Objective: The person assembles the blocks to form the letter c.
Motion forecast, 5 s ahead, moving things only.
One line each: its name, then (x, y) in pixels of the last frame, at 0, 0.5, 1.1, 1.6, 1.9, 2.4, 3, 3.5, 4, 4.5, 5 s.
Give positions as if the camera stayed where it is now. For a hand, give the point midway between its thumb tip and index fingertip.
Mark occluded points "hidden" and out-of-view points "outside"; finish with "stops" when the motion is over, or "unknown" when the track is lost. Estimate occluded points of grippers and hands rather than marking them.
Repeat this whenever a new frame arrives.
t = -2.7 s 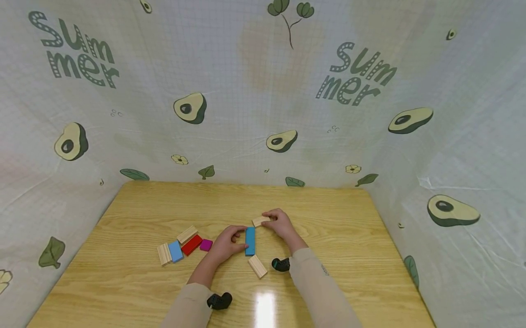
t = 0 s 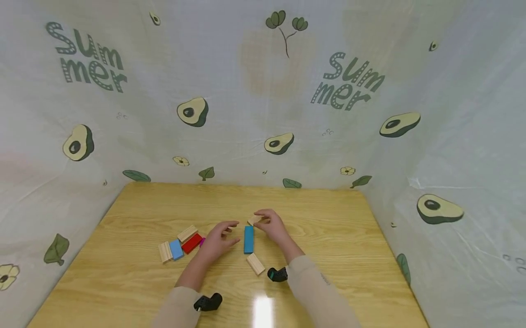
red block: (192, 243) (192, 243) (189, 245) (188, 245) (188, 246) (190, 246) (207, 235) (233, 225) (254, 222) (272, 223) (277, 223)
left hand: (238, 234) (210, 239) (182, 244) (173, 246) (170, 247) (172, 245) (185, 239) (205, 235) (230, 233) (248, 233) (253, 233)
right hand: (255, 221) (224, 233) (192, 245) (181, 252) (180, 253) (183, 252) (200, 238) (226, 228) (248, 224) (265, 225) (271, 225)

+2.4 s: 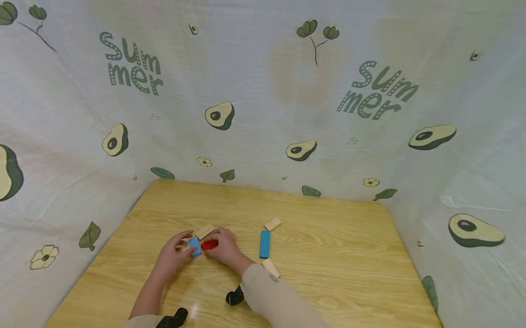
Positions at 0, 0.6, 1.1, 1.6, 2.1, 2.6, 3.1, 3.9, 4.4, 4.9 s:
red block: (210, 244) (227, 235) (252, 227) (273, 226) (290, 229) (295, 229) (294, 227) (295, 226) (293, 223) (291, 220)
left hand: (193, 242) (205, 238) (224, 235) (248, 235) (266, 237) (271, 237) stops
right hand: (202, 250) (220, 238) (245, 230) (267, 228) (284, 230) (290, 231) (290, 229) (297, 227) (296, 224) (295, 222)

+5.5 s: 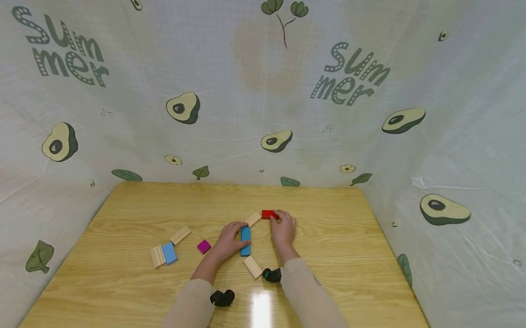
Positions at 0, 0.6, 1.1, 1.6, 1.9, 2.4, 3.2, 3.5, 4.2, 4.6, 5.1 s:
right hand: (273, 215) (273, 215) (276, 216) (264, 217) (245, 221) (213, 234) (172, 256) (166, 261) (165, 266) (164, 271) (171, 267)

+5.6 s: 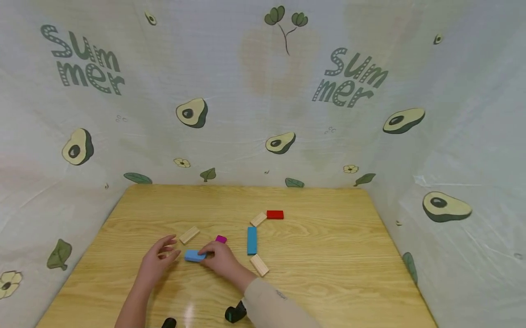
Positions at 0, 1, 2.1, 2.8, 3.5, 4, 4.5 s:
light blue block: (195, 256) (246, 241) (280, 254) (282, 263) (282, 266) (281, 269) (280, 273)
left hand: (175, 245) (218, 240) (257, 238) (257, 242) (257, 242) unknown
right hand: (196, 263) (250, 247) (284, 261) (287, 269) (285, 272) (283, 273) (282, 277)

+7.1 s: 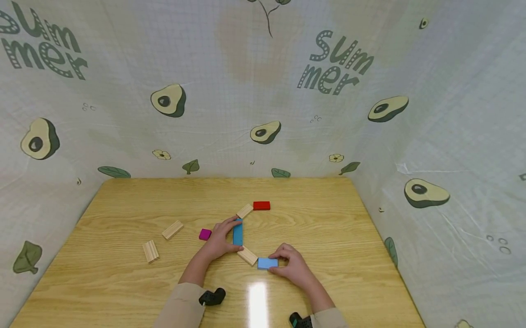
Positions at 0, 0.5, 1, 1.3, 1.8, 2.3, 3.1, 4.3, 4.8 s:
right hand: (270, 267) (271, 266) (271, 266) (271, 265) (271, 265) (271, 264) (230, 246) (157, 260) (145, 266)

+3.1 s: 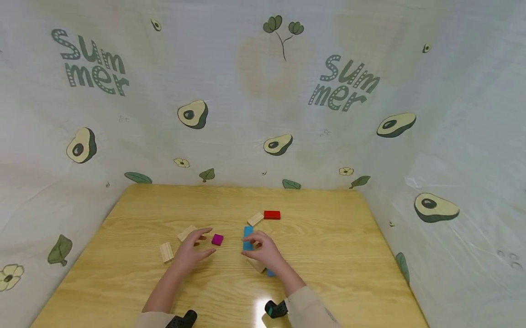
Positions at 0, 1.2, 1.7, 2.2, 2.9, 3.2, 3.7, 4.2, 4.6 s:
plain wooden block: (166, 252) (166, 252) (166, 252) (166, 252) (174, 257) (182, 260) (200, 258) (224, 243) (248, 233)
left hand: (212, 242) (156, 248) (146, 256) (145, 258) (149, 255) (158, 250) (173, 244) (193, 236) (210, 234)
right hand: (242, 249) (174, 258) (163, 263) (157, 265) (171, 270) (178, 271) (193, 264) (217, 249) (242, 239)

